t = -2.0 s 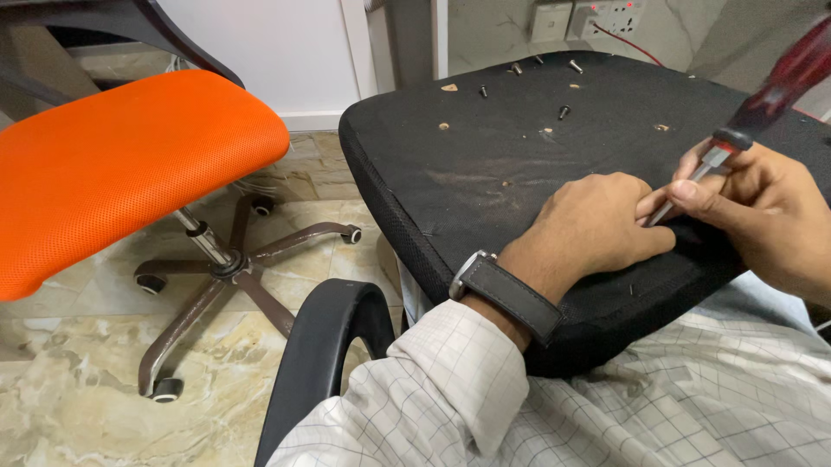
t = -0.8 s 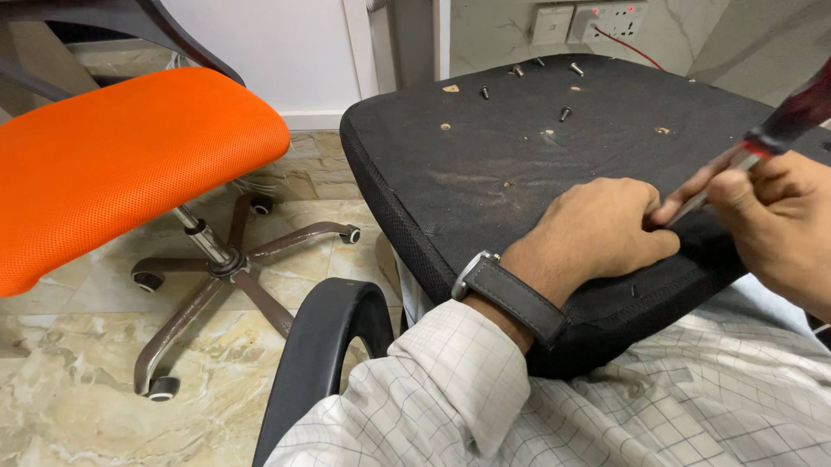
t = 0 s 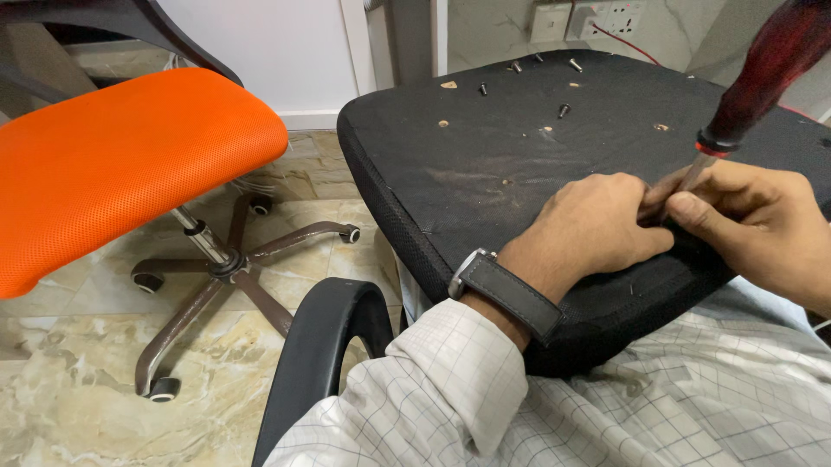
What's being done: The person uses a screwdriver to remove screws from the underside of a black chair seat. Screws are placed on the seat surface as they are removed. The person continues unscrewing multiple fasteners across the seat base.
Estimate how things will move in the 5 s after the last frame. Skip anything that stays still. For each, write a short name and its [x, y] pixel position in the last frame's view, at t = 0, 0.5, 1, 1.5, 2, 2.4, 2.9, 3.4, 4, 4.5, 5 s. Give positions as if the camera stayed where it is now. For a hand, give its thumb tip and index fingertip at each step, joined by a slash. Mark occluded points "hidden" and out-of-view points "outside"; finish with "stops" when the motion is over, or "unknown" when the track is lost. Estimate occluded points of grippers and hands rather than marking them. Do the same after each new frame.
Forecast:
red-handled screwdriver: [725, 130] [717, 136] [732, 127] [734, 121] [742, 125] [737, 131] [737, 128] [728, 117] [748, 128] [742, 124] [731, 120]
right hand: [676, 203]/[670, 216] [672, 211]/[667, 185] [677, 202]/[675, 209] [679, 200]/[671, 177] [685, 189]/[677, 194] [684, 194]/[671, 181] [679, 192]/[677, 187] [687, 186]/[670, 188] [685, 189]/[674, 195] [687, 182]/[669, 183] [686, 187]/[664, 195]

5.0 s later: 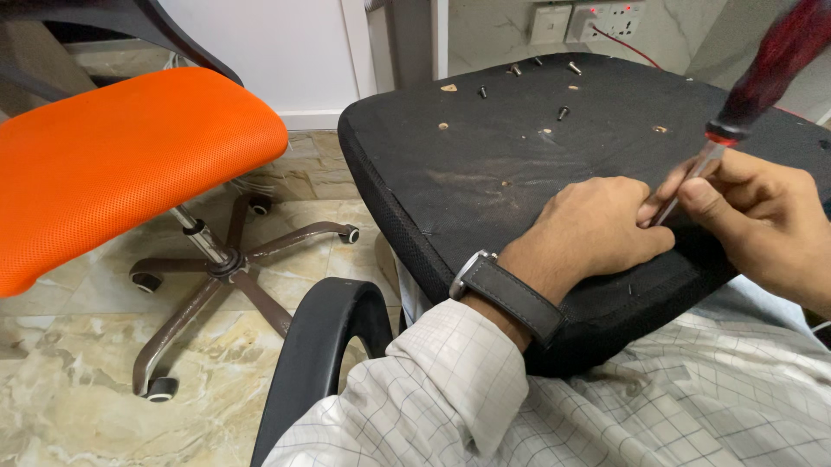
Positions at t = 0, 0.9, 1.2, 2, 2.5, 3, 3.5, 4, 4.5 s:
red-handled screwdriver: [731, 123] [728, 128] [744, 137] [729, 122] [764, 101] [769, 94] stops
left hand: [662, 243]/[636, 235] [666, 244]/[634, 227] [664, 247]/[636, 231] [662, 245]/[636, 235] [666, 238]/[643, 225] [655, 238]/[663, 210] [658, 226]/[654, 212] [672, 230]/[663, 213] [596, 211]/[580, 191]
right hand: [686, 190]/[664, 198] [686, 201]/[672, 207] [684, 205]/[674, 209] [685, 187]/[666, 195] [715, 163]/[693, 165] [718, 159]/[704, 163] [724, 157]/[707, 161] [718, 158]/[704, 162] [716, 154]/[702, 154]

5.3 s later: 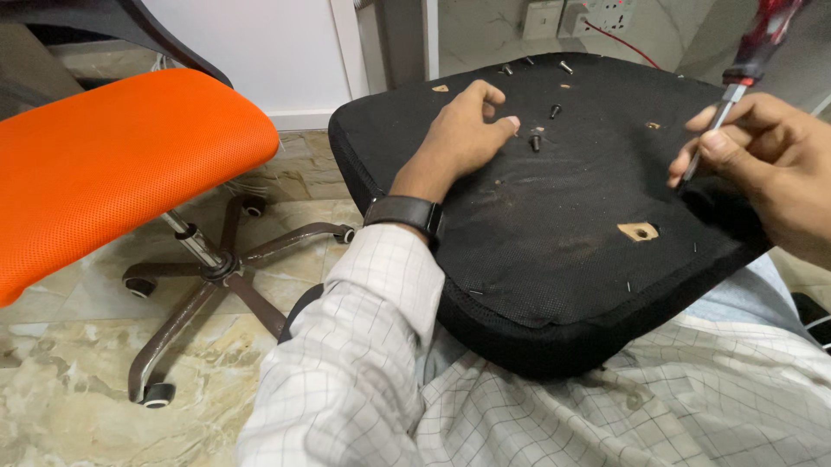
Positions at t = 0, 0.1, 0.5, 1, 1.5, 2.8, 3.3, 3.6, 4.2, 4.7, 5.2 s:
red-handled screwdriver: [743, 75] [761, 65] [713, 96] [699, 103] [806, 81] [811, 90] [830, 146] [825, 146] [781, 132] [769, 176] [770, 186]
left hand: [517, 121]/[499, 95] [515, 144]/[498, 129] [492, 195]/[479, 174] [512, 222]/[485, 186] [504, 221]/[475, 189] [441, 156]/[403, 117] [789, 266]/[738, 230] [775, 258]/[728, 242] [700, 246]/[691, 228] [686, 227]/[679, 230] [682, 236]/[694, 226]
right hand: [716, 139]/[697, 134] [725, 121]/[722, 109] [689, 128]/[702, 126] [685, 130]/[705, 113] [751, 105]/[766, 109] [776, 135]/[780, 153] [765, 142]/[762, 166] [770, 142]/[758, 173] [760, 140]/[729, 203] [779, 149]/[758, 192] [772, 158]/[751, 189]

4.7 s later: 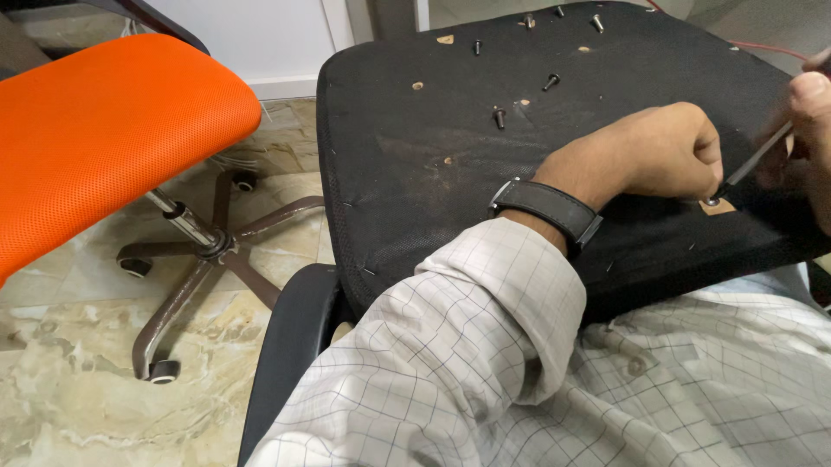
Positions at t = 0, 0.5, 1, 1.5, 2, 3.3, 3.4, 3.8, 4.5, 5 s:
red-handled screwdriver: [787, 127] [787, 138] [788, 138] [775, 143] [815, 88] [797, 73] [797, 72] [794, 82] [803, 83] [798, 77]
left hand: [697, 184]/[689, 189] [692, 194]/[705, 183] [692, 189]/[703, 181] [728, 206]/[721, 185] [729, 203]/[723, 183] [738, 201]/[692, 193] [736, 203]/[693, 192] [732, 208]/[699, 186] [732, 206]/[685, 184] [721, 209]/[694, 188]
right hand: [801, 96]/[773, 145] [791, 107]/[765, 143] [789, 104]/[766, 140] [784, 105]/[763, 142] [763, 112]/[755, 148] [760, 127]/[759, 130] [763, 131]/[752, 131] [747, 143]/[752, 154] [748, 139]/[753, 155] [756, 133]/[752, 136]

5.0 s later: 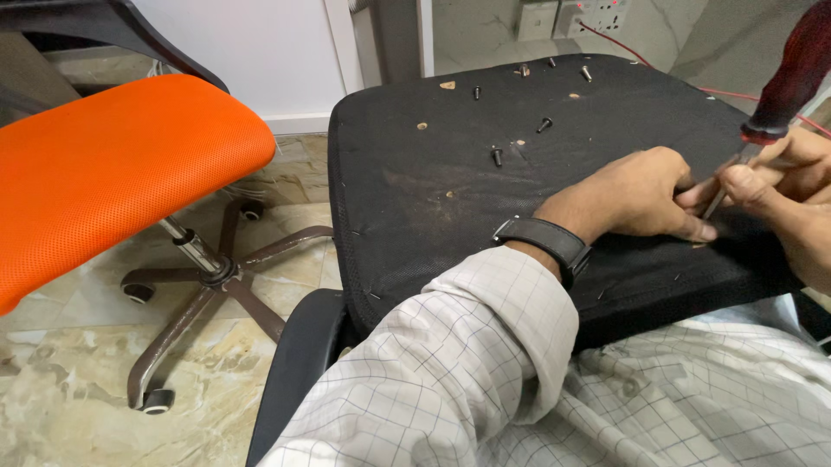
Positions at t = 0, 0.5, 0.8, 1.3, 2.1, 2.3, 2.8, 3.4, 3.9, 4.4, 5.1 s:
red-handled screwdriver: [767, 125] [742, 205] [774, 140] [789, 133] [761, 107] [758, 116] [785, 124] [767, 120] stops
right hand: [733, 173]/[730, 175] [778, 90]/[808, 171] [757, 76]/[784, 146] [758, 61]/[768, 118] [767, 123]/[723, 121] [741, 146]/[758, 124] [750, 163]/[729, 168] [748, 158]/[713, 177] [742, 156]/[735, 165] [736, 158]/[729, 152] [743, 158]/[728, 172]

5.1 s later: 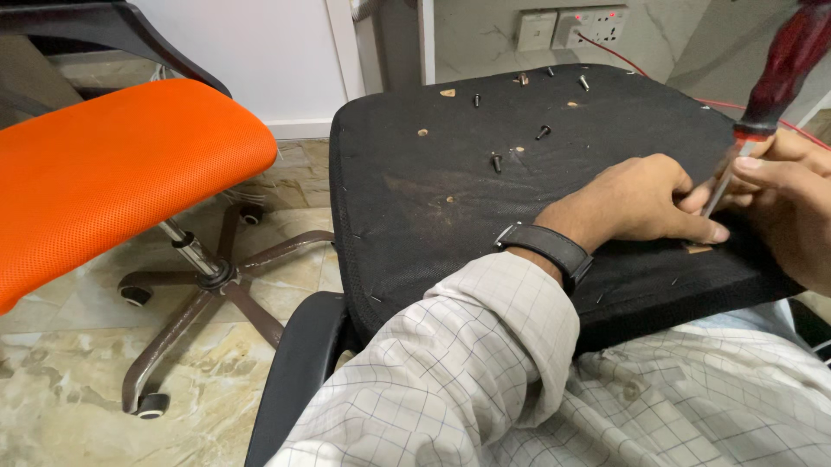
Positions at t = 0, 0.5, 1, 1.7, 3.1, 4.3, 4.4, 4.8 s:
right hand: [741, 164]/[726, 179] [721, 179]/[722, 179] [729, 174]/[715, 174] [734, 169]/[708, 185] [738, 169]/[712, 185] [749, 164]/[719, 178] [752, 168]/[722, 172] [741, 176]/[732, 174]

